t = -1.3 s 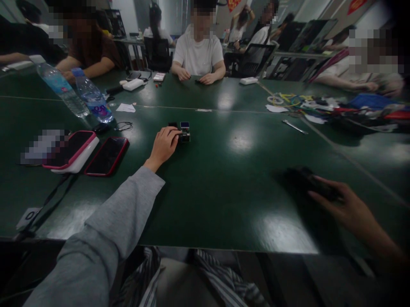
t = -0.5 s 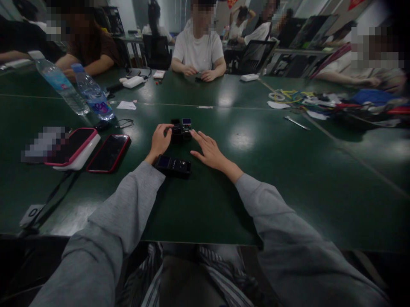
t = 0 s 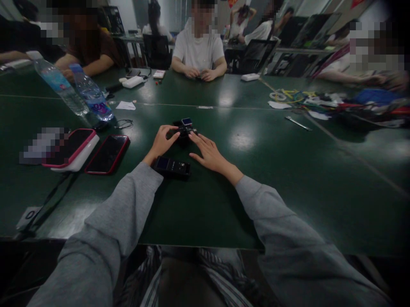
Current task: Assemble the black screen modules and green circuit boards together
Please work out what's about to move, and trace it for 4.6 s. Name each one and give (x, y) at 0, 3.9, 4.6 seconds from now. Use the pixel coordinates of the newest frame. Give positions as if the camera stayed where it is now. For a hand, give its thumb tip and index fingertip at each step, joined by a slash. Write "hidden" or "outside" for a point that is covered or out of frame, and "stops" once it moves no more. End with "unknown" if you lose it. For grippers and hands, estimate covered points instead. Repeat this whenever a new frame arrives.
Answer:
black screen module with buttons: (186, 130) (355, 181) (180, 142)
left hand: (178, 134)/(177, 129) (178, 133)/(180, 133) (174, 126)/(178, 130)
right hand: (191, 154)/(189, 135) (346, 187)/(361, 177) (206, 157)/(206, 143)

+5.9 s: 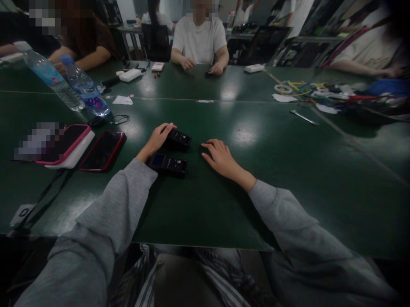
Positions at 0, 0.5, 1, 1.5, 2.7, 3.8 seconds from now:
black screen module with buttons: (168, 165) (168, 165) (167, 164) (167, 165) (187, 157) (211, 143)
right hand: (203, 154)/(201, 145) (201, 154)/(197, 141) (182, 180)/(174, 165) (183, 179)/(174, 168) (199, 165)/(196, 157) (221, 147)/(220, 140)

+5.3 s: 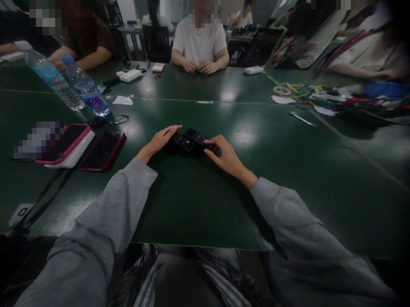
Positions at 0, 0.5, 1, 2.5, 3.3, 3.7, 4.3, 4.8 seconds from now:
black screen module with buttons: (200, 140) (198, 139) (197, 138) (190, 138) (196, 130) stops
black screen module with buttons: hidden hidden (182, 142) (182, 145) (195, 141) stops
right hand: (206, 151)/(205, 144) (203, 150)/(202, 143) (204, 150)/(203, 140) (186, 158)/(190, 134) (203, 149)/(206, 130) (201, 152)/(201, 132) stops

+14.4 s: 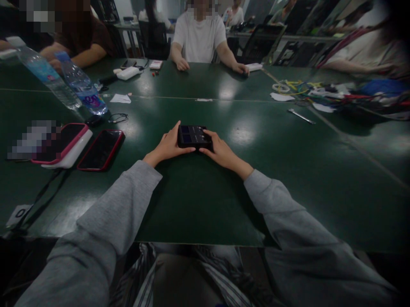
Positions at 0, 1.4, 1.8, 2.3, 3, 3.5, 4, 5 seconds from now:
black screen module with buttons: (195, 130) (199, 132) (203, 133) (201, 132) (203, 133) (204, 135) (218, 129) (210, 134)
black screen module with buttons: (195, 140) (197, 142) (196, 140) (193, 139) (191, 139) (180, 137) stops
left hand: (194, 151)/(182, 119) (193, 153)/(186, 121) (191, 149)/(190, 126) (192, 145)/(184, 121) (197, 152)/(201, 134) (188, 139)/(190, 128) (187, 135)/(188, 133) (186, 135)/(187, 134)
right hand: (200, 150)/(202, 130) (202, 155)/(205, 125) (206, 147)/(204, 128) (208, 138)/(205, 129) (202, 143)/(203, 132) (205, 143)/(206, 131) (216, 134)/(222, 125) (209, 137)/(209, 127)

